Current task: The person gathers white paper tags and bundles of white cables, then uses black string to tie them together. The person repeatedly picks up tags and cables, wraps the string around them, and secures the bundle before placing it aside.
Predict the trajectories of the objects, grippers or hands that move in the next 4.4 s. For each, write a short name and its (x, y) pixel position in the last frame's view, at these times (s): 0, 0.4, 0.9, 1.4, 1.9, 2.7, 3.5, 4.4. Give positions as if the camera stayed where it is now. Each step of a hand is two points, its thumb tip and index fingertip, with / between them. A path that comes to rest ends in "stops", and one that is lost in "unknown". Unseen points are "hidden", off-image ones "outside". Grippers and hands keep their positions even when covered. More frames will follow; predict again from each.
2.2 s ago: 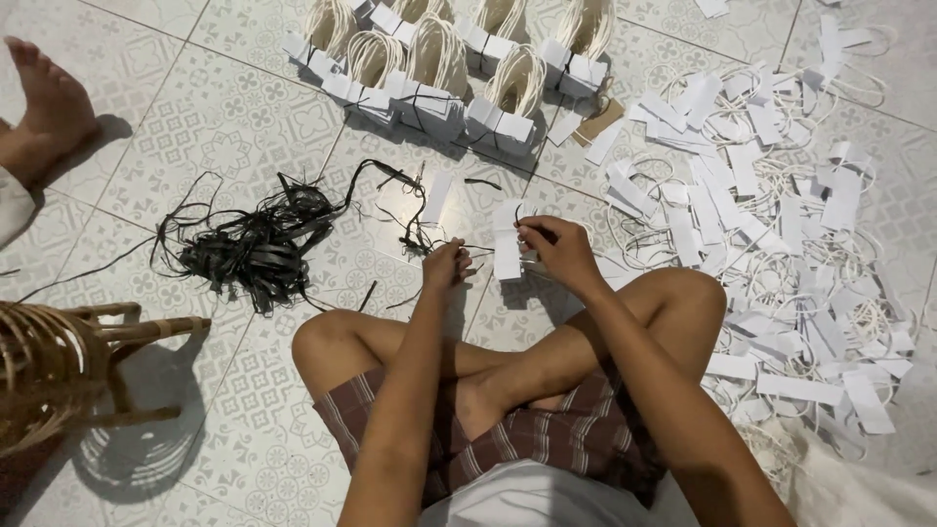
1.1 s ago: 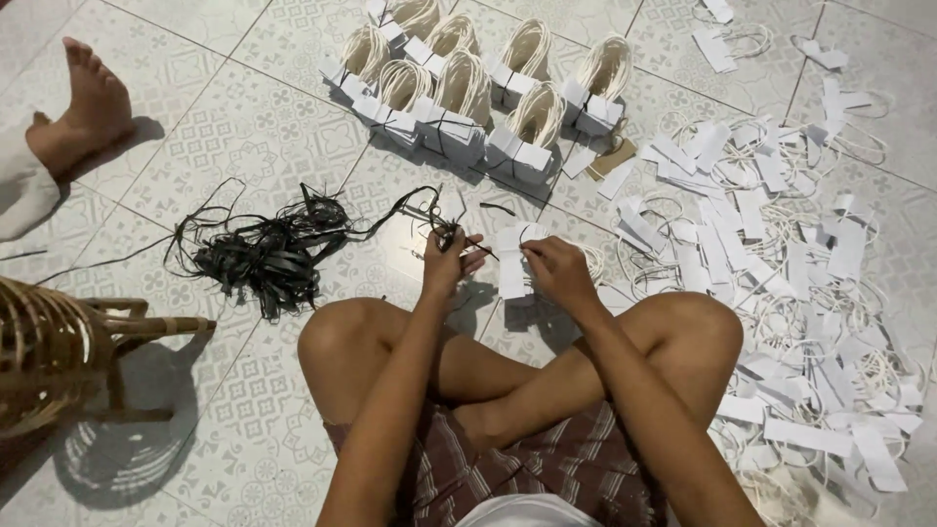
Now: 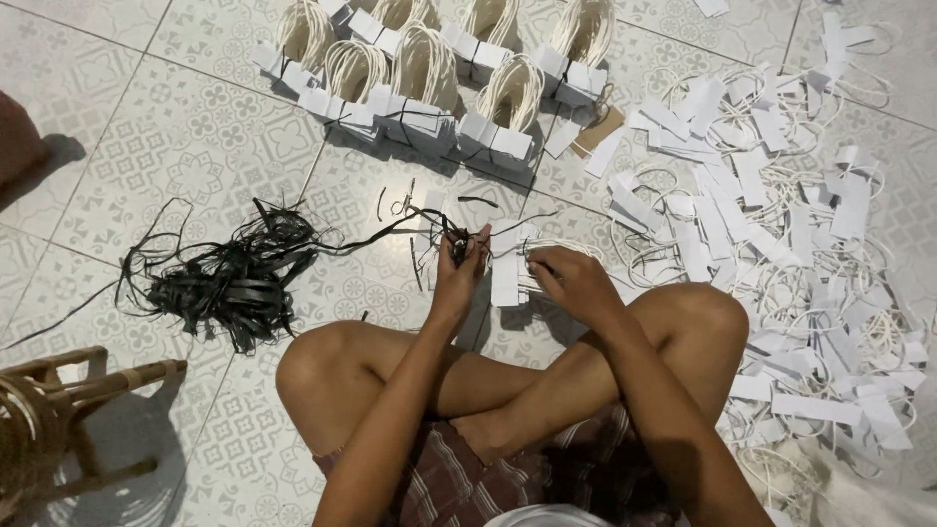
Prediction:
black string: (455, 239) (473, 243) (486, 254) (494, 252) (506, 255) (497, 241) (488, 244) (451, 262)
left hand: (477, 240)/(473, 234) (495, 252)/(488, 241) (510, 259)/(504, 242) (528, 268)/(510, 245) (529, 274)/(512, 257) (494, 240)/(495, 239) (482, 245)/(481, 238) (519, 269)/(514, 245)
right hand: (535, 267)/(529, 261) (532, 257)/(526, 252) (519, 259)/(515, 261) (526, 262)/(520, 260) (525, 258)/(527, 257) (521, 269)/(524, 261) (527, 276)/(524, 271) (517, 257)/(528, 268)

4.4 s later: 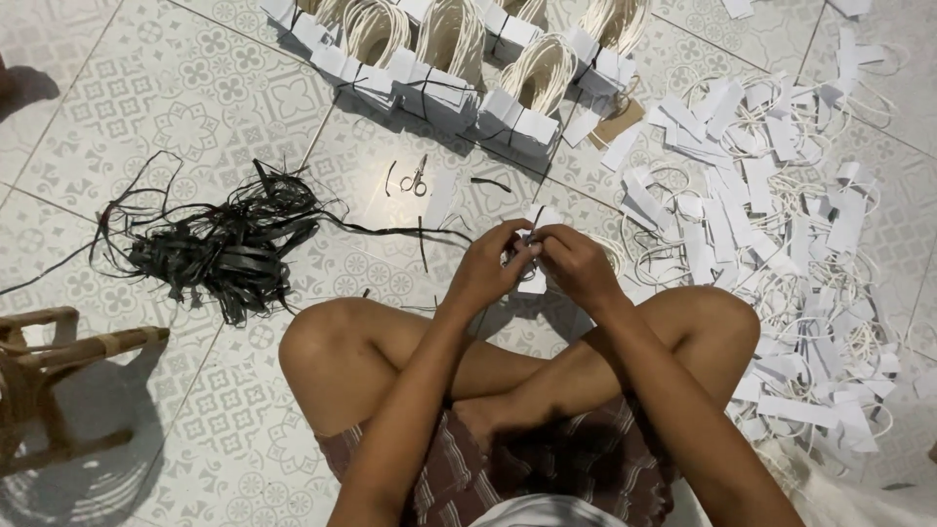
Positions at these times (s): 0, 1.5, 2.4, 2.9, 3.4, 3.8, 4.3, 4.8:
black string: (466, 240) (449, 256) (439, 265) (437, 272) (430, 279) (435, 264) (451, 267) (456, 253)
left hand: (536, 253)/(532, 228) (503, 250)/(525, 239) (508, 239)/(503, 243) (498, 236)/(495, 242) (504, 249)/(493, 256) (507, 261)/(498, 259) (526, 265)/(541, 248) (535, 266)/(534, 259)
right hand: (535, 240)/(546, 253) (536, 247)/(531, 237) (550, 248)/(554, 248) (559, 250)/(559, 249) (580, 265)/(570, 260) (579, 275)/(573, 272) (580, 277)/(570, 269) (575, 262)/(569, 257)

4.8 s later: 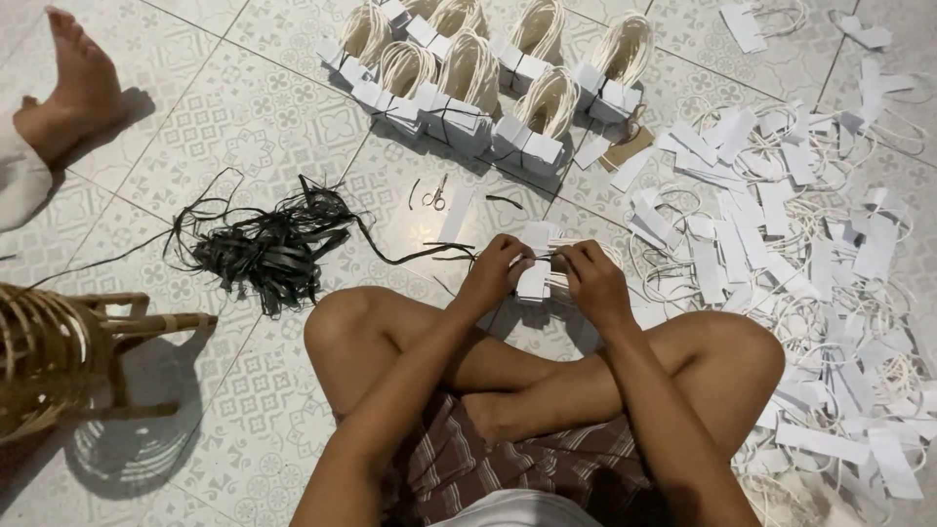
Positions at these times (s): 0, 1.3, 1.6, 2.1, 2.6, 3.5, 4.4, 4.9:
left hand: (530, 264)/(530, 258) (510, 261)/(505, 265) (509, 260)/(505, 260) (513, 269)/(528, 262) (520, 264)/(527, 262) (494, 263)/(504, 264) (537, 257)/(530, 238) (531, 238)/(528, 240)
right hand: (565, 260)/(559, 255) (558, 263)/(557, 266) (561, 260)/(560, 262) (556, 257)/(551, 255) (548, 263)/(545, 259) (572, 269)/(560, 269) (533, 240)/(540, 235) (535, 245)/(536, 245)

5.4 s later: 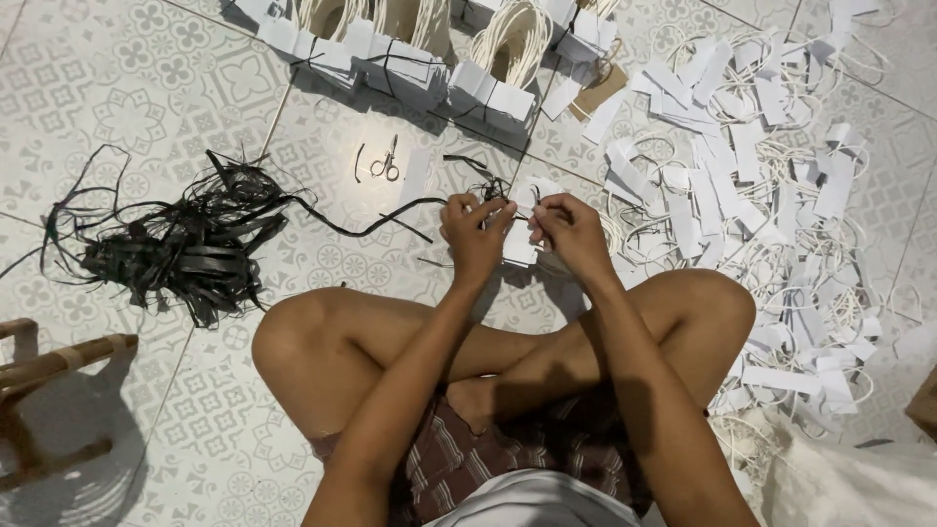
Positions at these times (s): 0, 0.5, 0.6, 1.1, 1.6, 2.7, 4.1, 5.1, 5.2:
black string: (447, 202) (460, 198) (458, 197) (478, 183) (492, 179) (492, 182) (498, 184) (468, 186) (471, 194)
left hand: (515, 205)/(506, 208) (504, 205)/(505, 207) (502, 208)/(503, 208) (521, 213)/(519, 213) (527, 219)/(523, 214) (531, 217)/(527, 213) (532, 223)/(530, 219) (507, 212)/(506, 214) (497, 215)/(495, 217)
right hand: (537, 212)/(535, 210) (534, 220)/(529, 223) (533, 222)/(529, 225) (532, 220)/(525, 219) (528, 235)/(528, 224) (537, 233)/(534, 221) (537, 240)/(545, 227) (556, 237)/(552, 234) (555, 240)/(552, 237)

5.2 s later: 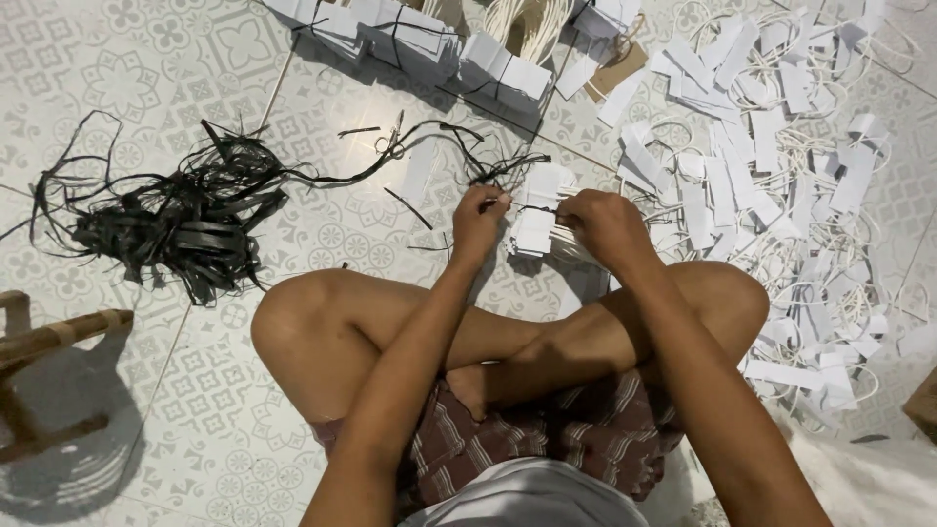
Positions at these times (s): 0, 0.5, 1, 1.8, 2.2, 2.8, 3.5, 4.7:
black string: (480, 170) (474, 165) (467, 161) (486, 177) (459, 156) (396, 163) (419, 180) (415, 244)
bundle of white tags with cord loops: (540, 212) (535, 210) (531, 211) (535, 207) (530, 194) (548, 207) (563, 220) (524, 189)
small metal scissors: (392, 139) (392, 139) (392, 139) (392, 139) (392, 139) (392, 139) (391, 153) (634, 242)
left hand: (505, 194)/(503, 196) (500, 181)/(500, 182) (493, 183)/(492, 179) (462, 166)/(462, 183) (507, 199)/(526, 173) (481, 206)/(485, 210) (480, 221)/(484, 222) (500, 218)/(498, 195)
right hand: (565, 222)/(562, 219) (562, 211)/(561, 211) (563, 212)/(559, 211) (567, 203)/(567, 194) (580, 188)/(579, 178) (399, 132)/(394, 131) (395, 154)/(389, 142) (663, 253)/(651, 250)

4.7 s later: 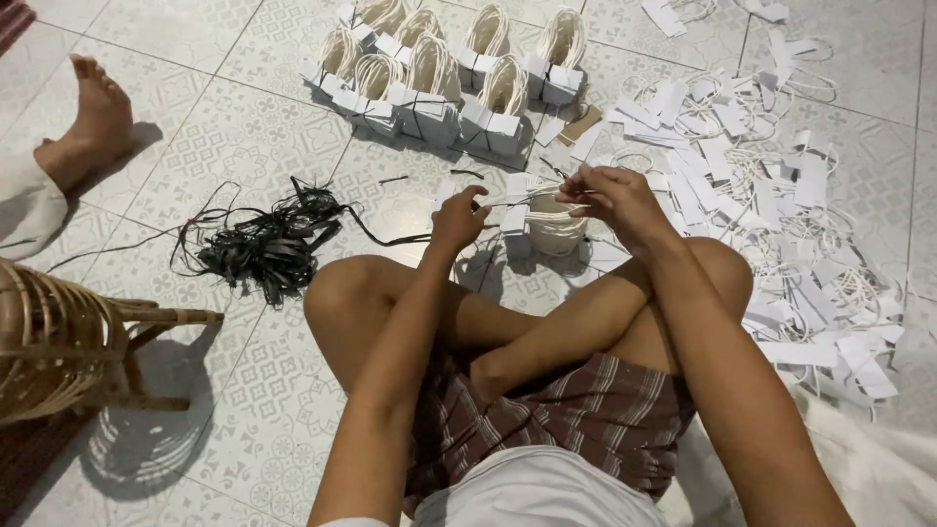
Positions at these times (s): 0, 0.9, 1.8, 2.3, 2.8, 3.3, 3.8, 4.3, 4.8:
black string: (425, 237) (422, 206) (429, 205) (423, 196) (423, 187) (427, 178) (429, 177) (425, 170) (419, 187)
bundle of white tags with cord loops: (533, 214) (533, 214) (533, 214) (533, 214) (533, 214) (514, 211) (511, 202) (507, 186) (505, 172)
small metal scissors: (564, 179) (520, 170) (509, 175) (506, 178) (503, 180) (500, 178) (500, 175) (503, 163) (532, 152)
left hand: (487, 211)/(486, 197) (489, 200)/(490, 186) (491, 199)/(491, 197) (480, 181)/(480, 182) (485, 176)/(482, 179) (491, 180)/(490, 180) (493, 181)/(491, 179) (486, 172)/(485, 171) (493, 181)/(490, 168)
right hand: (580, 176)/(577, 181) (532, 185)/(531, 163) (530, 188)/(522, 180) (528, 191)/(518, 180) (518, 197)/(512, 182) (514, 193)/(507, 180) (512, 190)/(510, 182) (520, 176)/(514, 167) (532, 169)/(534, 146)

